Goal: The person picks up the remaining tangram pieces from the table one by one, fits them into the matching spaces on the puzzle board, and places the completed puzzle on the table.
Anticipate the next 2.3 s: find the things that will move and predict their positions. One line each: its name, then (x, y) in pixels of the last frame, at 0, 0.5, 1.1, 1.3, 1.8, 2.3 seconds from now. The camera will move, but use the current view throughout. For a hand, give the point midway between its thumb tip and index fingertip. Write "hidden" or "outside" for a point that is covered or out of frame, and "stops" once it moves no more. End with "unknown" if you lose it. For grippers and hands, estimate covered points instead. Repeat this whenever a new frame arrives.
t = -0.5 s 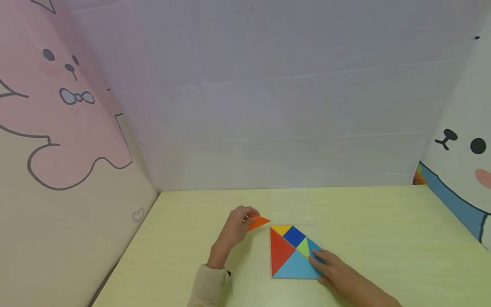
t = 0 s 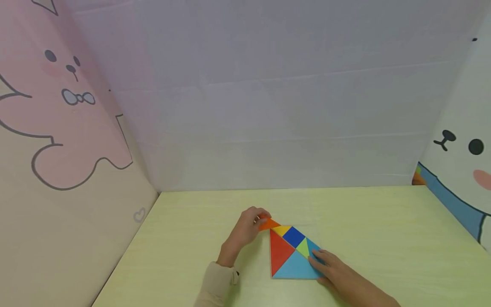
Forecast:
orange triangle tangram piece: (269, 224) (280, 225) (288, 224) (290, 224) (299, 224) (308, 228)
left hand: (267, 221) (278, 221) (285, 220) (288, 220) (295, 221) (304, 224)

